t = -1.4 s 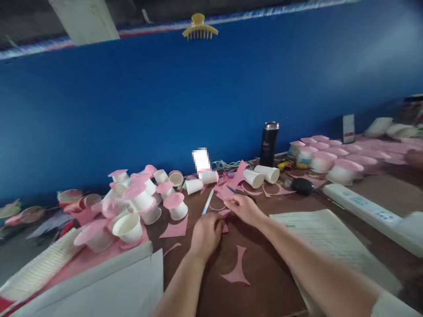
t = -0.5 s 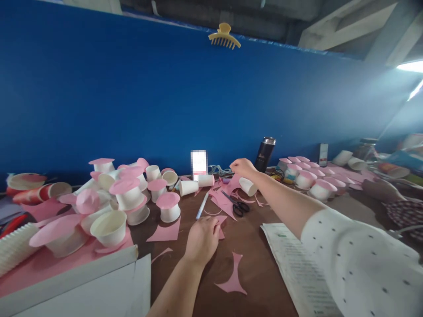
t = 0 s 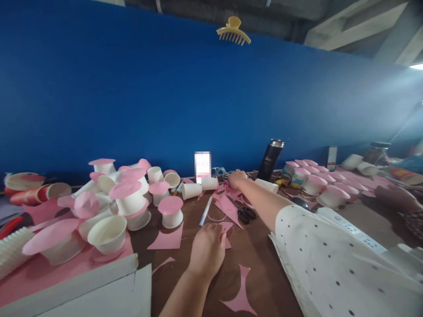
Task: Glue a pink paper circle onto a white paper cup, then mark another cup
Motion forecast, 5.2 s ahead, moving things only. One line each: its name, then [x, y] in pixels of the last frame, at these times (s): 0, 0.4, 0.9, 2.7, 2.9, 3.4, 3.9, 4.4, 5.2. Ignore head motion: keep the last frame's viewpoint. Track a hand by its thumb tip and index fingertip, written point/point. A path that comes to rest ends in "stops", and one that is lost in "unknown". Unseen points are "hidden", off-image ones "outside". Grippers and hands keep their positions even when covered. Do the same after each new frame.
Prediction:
purple and white glue stick: hidden [228, 166] [245, 187] [227, 210] [226, 208] [230, 210] [245, 220] [244, 217] [250, 215]
purple glue stick cap: hidden hidden [241, 198] [215, 222] [215, 220] [221, 227] [226, 228] [232, 229] [238, 227]
pink paper circle: [226, 232] [226, 232] [227, 234] [236, 231] stops
long pink paper scrap: [227, 208] [227, 208] [227, 208] [268, 219] [273, 207] stops
left hand: [222, 232]/[223, 237] [221, 232]/[223, 236] [222, 232]/[224, 238] [222, 218]/[221, 219] [220, 217]/[222, 221] [221, 217]/[225, 222] [231, 225]/[233, 218] [238, 236]/[234, 225] [242, 234]/[237, 228]
right hand: [226, 182]/[228, 177] [227, 170]/[229, 168] [246, 176]/[247, 180] [273, 210]/[265, 190] [271, 208]/[260, 195] [254, 221]/[248, 206] [244, 222]/[239, 211] [245, 218]/[245, 224] [250, 213]/[253, 226]

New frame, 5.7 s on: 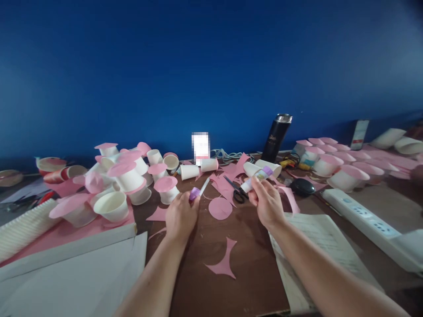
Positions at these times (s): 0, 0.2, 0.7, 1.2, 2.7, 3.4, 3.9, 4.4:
purple and white glue stick: [256, 179] [254, 182] [246, 190] [241, 192] [231, 198] [227, 201] [239, 193] [232, 202]
purple glue stick cap: [194, 194] [189, 193] [182, 187] stops
left hand: [197, 196]/[192, 199] [193, 196]/[186, 194] [216, 216]/[222, 214] [215, 215]/[220, 212] [215, 204]/[218, 207] stops
right hand: [254, 178]/[253, 190] [252, 181]/[248, 188] [246, 188]/[242, 195] [241, 190]/[239, 198] [223, 205]/[227, 207] [222, 209]/[223, 206] [229, 203]/[234, 204] [227, 210]/[234, 211]

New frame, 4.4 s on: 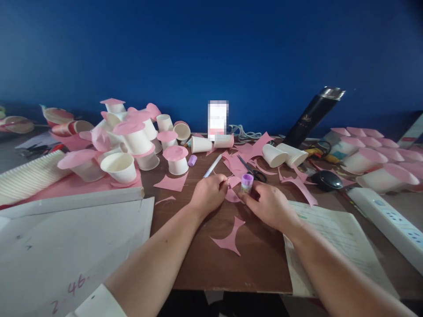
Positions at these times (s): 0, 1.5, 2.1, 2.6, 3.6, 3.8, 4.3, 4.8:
purple and white glue stick: [247, 183] [246, 185] [245, 185] [242, 184] [250, 182] [243, 186] [242, 184] [254, 179]
right hand: [241, 190]/[247, 193] [239, 193]/[247, 196] [238, 191]/[245, 194] [235, 191]/[240, 190] [242, 190]/[246, 192] [238, 193]/[241, 194] [235, 190]/[237, 187] [243, 189]/[251, 193]

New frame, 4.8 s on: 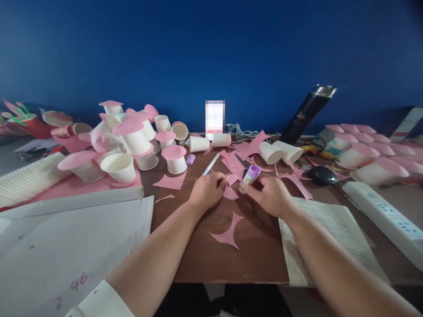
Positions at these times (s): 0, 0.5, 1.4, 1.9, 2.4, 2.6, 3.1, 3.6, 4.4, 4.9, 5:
purple and white glue stick: [251, 175] [248, 178] [259, 169] [264, 164] [261, 166] [263, 166] [250, 172] [247, 178] [247, 177] [272, 164] [269, 164]
purple glue stick cap: [190, 159] [190, 159] [190, 159] [190, 159] [208, 164] [216, 166] [227, 178] [227, 178] [227, 182] [220, 179] [215, 177]
pink paper circle: [231, 188] [231, 187] [228, 174] [234, 188] stops
left hand: [225, 180]/[226, 185] [225, 181]/[226, 185] [224, 175]/[223, 179] [208, 167]/[208, 160] [200, 166]/[200, 161] [215, 170]/[218, 162] [223, 182]/[231, 173] [225, 182]/[230, 173] [228, 186]/[230, 178] [221, 183]/[222, 174] [216, 181]/[215, 175]
right hand: [241, 185]/[248, 190] [239, 185]/[246, 188] [258, 163]/[259, 173] [264, 162]/[260, 166] [263, 165]/[259, 174] [263, 166]/[256, 174] [247, 177]/[243, 170] [241, 182]/[239, 171] [240, 183]/[235, 172] [262, 165]/[261, 172] [262, 164]/[262, 172]

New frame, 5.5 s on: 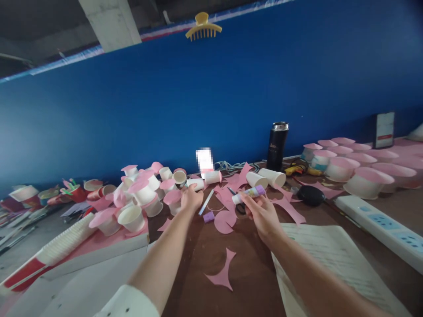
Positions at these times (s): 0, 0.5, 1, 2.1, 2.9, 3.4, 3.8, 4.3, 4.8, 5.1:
purple and white glue stick: [248, 195] [248, 195] [247, 195] [255, 186] [245, 193] [251, 189] [245, 194] [239, 201] stops
white paper cup: [196, 184] [196, 184] [201, 192] [236, 211] [235, 220] [218, 214] [216, 211] [217, 213] stops
left hand: [201, 191]/[197, 185] [199, 191]/[199, 185] [204, 199]/[206, 198] [221, 230]/[233, 222] [228, 231]/[235, 227] [205, 209]/[207, 207] [206, 210]/[207, 207] [208, 208]/[212, 202] [210, 210]/[218, 208] [209, 209]/[216, 206]
right hand: [243, 193]/[245, 203] [242, 194]/[246, 205] [241, 194]/[243, 203] [258, 183]/[243, 190] [239, 196]/[235, 190] [249, 188]/[245, 187] [239, 196]/[238, 199] [231, 205]/[230, 200] stops

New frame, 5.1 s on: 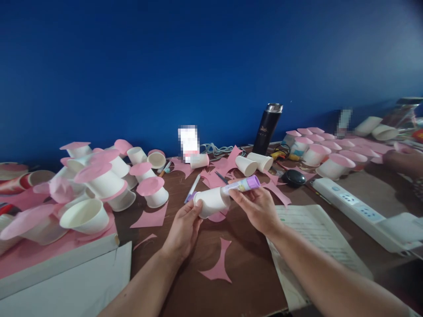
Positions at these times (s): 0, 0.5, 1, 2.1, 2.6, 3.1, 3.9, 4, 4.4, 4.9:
purple and white glue stick: [241, 186] [241, 186] [240, 184] [234, 194] [235, 191] [238, 191] [237, 189] [238, 188] [242, 185] [236, 192]
left hand: [203, 198]/[210, 194] [204, 199]/[213, 197] [197, 196]/[203, 194] [198, 196]/[203, 194] [194, 196]/[199, 192] [192, 196]/[196, 193] [200, 198]/[206, 197] [199, 198]/[205, 196] [195, 197]/[200, 195] [195, 196]/[202, 194]
right hand: [232, 191]/[229, 185] [233, 192]/[230, 185] [231, 189]/[230, 187] [226, 201]/[222, 196] [227, 198]/[224, 191] [230, 198]/[226, 190] [228, 196]/[225, 187] [228, 194]/[226, 186] [232, 190]/[230, 179] [225, 200]/[222, 191]

